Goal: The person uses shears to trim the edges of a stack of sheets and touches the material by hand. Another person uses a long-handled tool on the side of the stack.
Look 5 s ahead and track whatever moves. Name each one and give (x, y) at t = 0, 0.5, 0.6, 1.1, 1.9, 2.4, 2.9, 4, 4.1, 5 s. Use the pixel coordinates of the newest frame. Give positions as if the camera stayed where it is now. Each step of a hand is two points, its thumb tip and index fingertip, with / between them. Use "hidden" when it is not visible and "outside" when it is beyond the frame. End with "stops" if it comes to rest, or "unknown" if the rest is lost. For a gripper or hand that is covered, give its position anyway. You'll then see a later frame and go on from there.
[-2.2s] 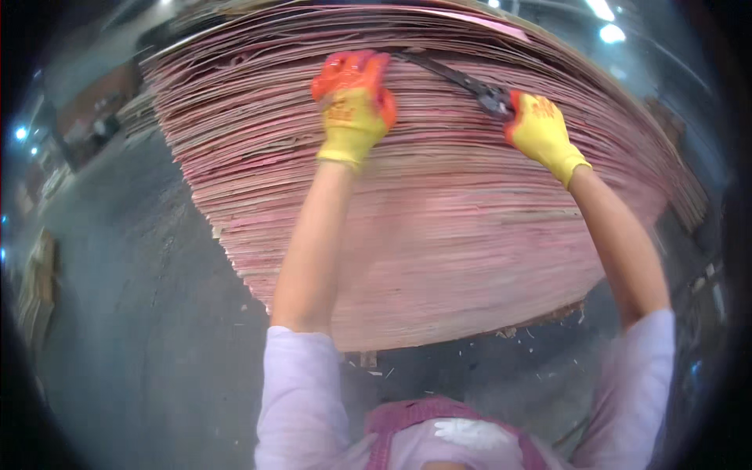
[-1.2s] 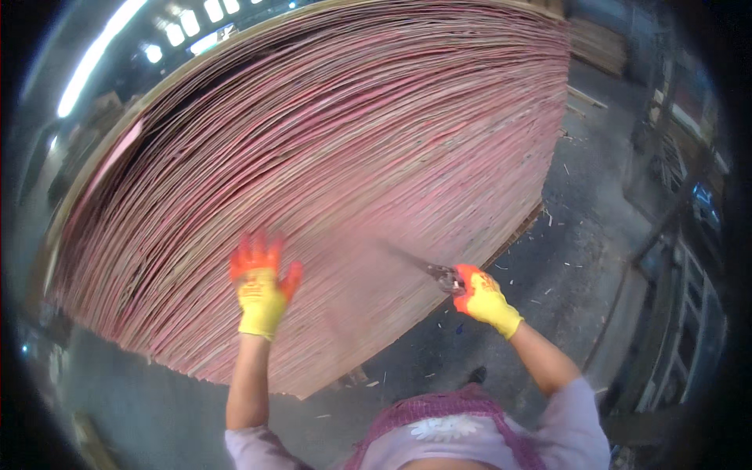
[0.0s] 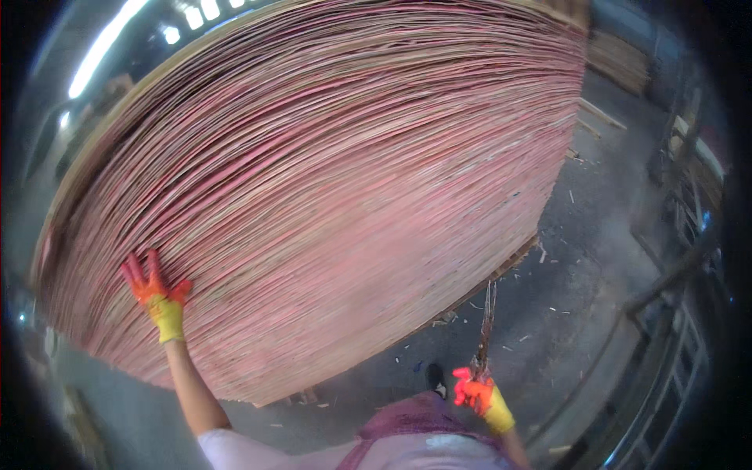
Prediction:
metal shears: (483, 349) (505, 299) (502, 294) (510, 287) (546, 259) (550, 216) (559, 58) (510, 36) (511, 36) (535, 24)
left hand: (185, 279)/(151, 249) (178, 282)/(143, 255) (174, 283)/(142, 254) (182, 285)/(156, 261) (299, 200)/(272, 153) (298, 176)/(278, 137) (455, 66)/(459, 28) (493, 42)/(494, 16) (490, 42)/(490, 16) (490, 37)/(488, 17)
right hand: (467, 386)/(460, 374) (494, 333)/(485, 323) (492, 329)/(482, 319) (505, 318)/(494, 311) (540, 288)/(530, 282) (551, 239)/(545, 234) (579, 78)/(580, 75) (526, 58)/(526, 55) (526, 59)/(526, 55) (563, 32)/(560, 27)

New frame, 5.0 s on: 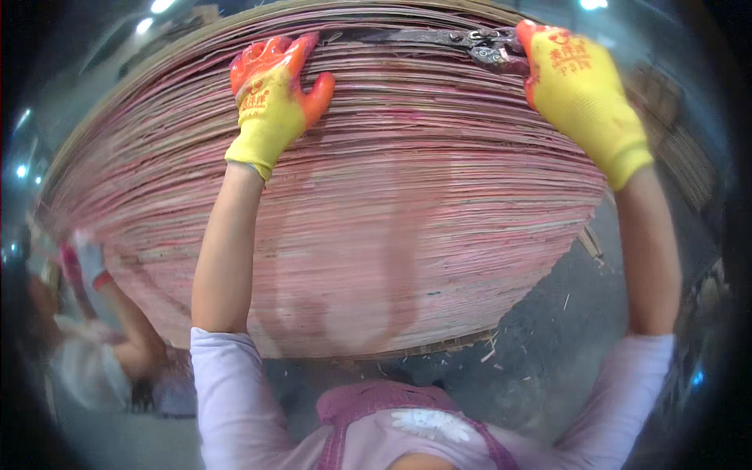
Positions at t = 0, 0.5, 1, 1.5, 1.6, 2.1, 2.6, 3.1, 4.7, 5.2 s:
metal shears: (461, 40) (437, 48) (437, 31) (448, 53) (447, 55) (439, 57) (438, 52) (443, 61) hidden hidden
right hand: (536, 60)/(534, 49) (495, 79)/(499, 54) (503, 58)/(498, 28) (499, 89)/(501, 89) (494, 95)/(496, 100) (488, 93)/(498, 80) (492, 96)/(490, 110) (480, 96)/(493, 93) unknown

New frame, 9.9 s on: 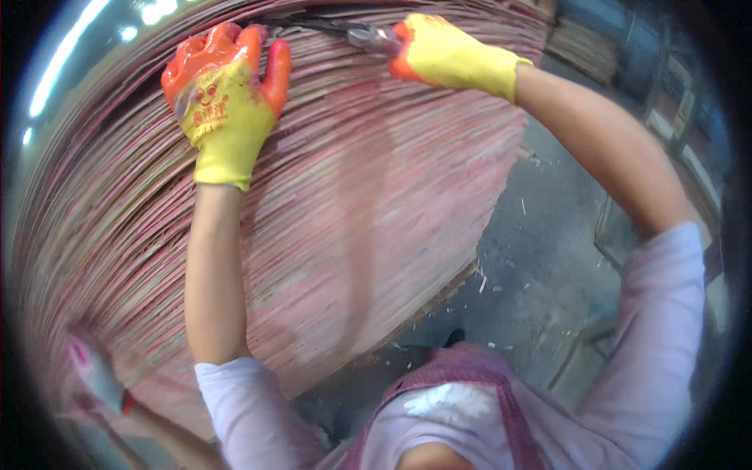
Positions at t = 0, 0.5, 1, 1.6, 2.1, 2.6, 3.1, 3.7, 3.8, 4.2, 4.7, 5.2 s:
metal shears: (355, 32) (297, 21) (492, 118) (403, 303) (382, 338) (454, 47) (456, 29) (435, 30) (440, 35) (408, 88) (433, 202) (421, 286)
left hand: (274, 49)/(262, 35) (275, 47)/(261, 25) (238, 79)/(234, 51) (210, 313)/(215, 262) (264, 306)/(249, 271) (244, 151)/(210, 91) (260, 109)/(229, 67) (262, 109)/(232, 68) (262, 108)/(231, 68) (260, 108)/(231, 67) (288, 139)/(263, 99) (368, 313)/(348, 289)
right hand: (394, 62)/(399, 49) (325, 34)/(343, 32) (513, 196)/(493, 187) (444, 360)/(402, 348) (427, 383)/(385, 373) (491, 97)/(501, 68) (504, 71)/(512, 45) (497, 67)/(506, 52) (491, 79)/(500, 81) (423, 131)/(418, 133) (447, 236)/(448, 214) (442, 329)/(421, 329)

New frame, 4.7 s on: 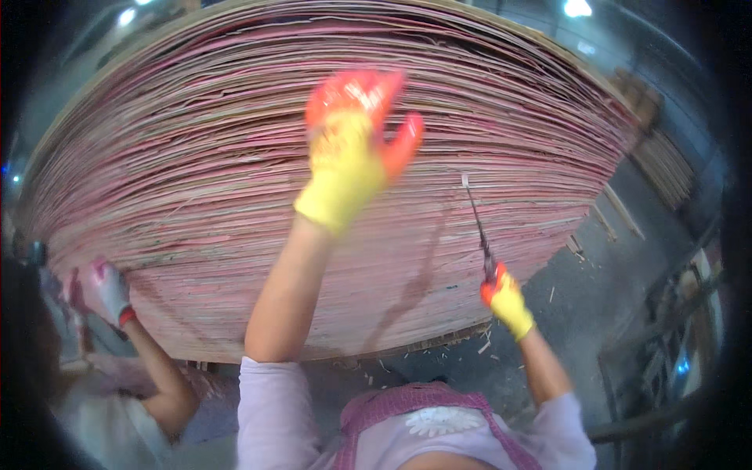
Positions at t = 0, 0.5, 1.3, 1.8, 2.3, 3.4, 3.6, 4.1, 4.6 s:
metal shears: (485, 248) (449, 310) (454, 295) (449, 290) (456, 313) (446, 375) (438, 376) stops
left hand: (415, 136)/(413, 96) (389, 315)/(383, 287) (327, 376)/(309, 361) (326, 388)/(306, 374) (344, 404)/(323, 391) (276, 268)/(239, 234) (268, 274)/(230, 242) stops
right hand: (483, 282)/(493, 264) (450, 353)/(430, 348) (455, 328)/(433, 323) (446, 313)/(428, 312) (456, 339)/(436, 335) (441, 405)/(421, 404) (433, 405)/(415, 403) stops

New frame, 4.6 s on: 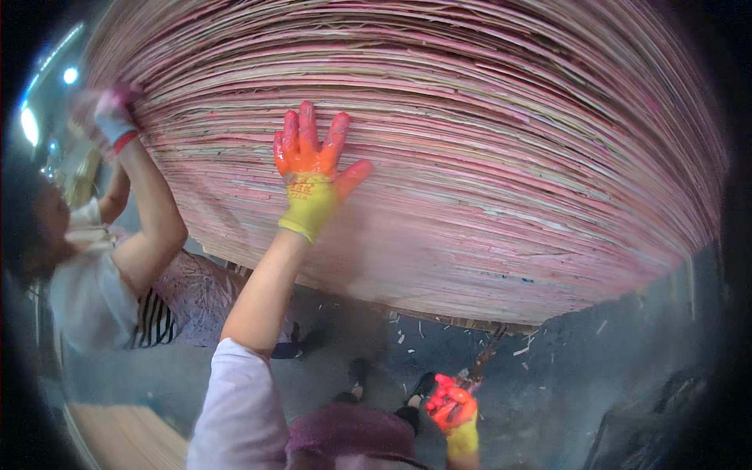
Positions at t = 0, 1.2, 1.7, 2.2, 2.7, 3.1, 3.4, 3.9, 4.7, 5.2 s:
metal shears: (479, 362) (433, 353) (422, 348) (427, 343) (421, 352) (426, 346) (437, 343) (487, 268) (521, 70) (482, 95)
left hand: (370, 165)/(342, 115) (373, 166)/(361, 124) (376, 167)/(367, 125) (376, 165)/(367, 123) (374, 163)/(362, 122) (371, 162)/(352, 121) (368, 161)/(349, 122) (370, 162)/(351, 124) (379, 161)/(366, 126) (340, 83)/(325, 38)
right hand: (455, 391)/(440, 378) (407, 388)/(394, 375) (394, 385)/(384, 372) (395, 382)/(388, 370) (392, 384)/(383, 373) (397, 382)/(389, 369) (409, 375)/(401, 363) (469, 310)/(481, 295) (574, 139)/(587, 120) (502, 160)/(518, 134)

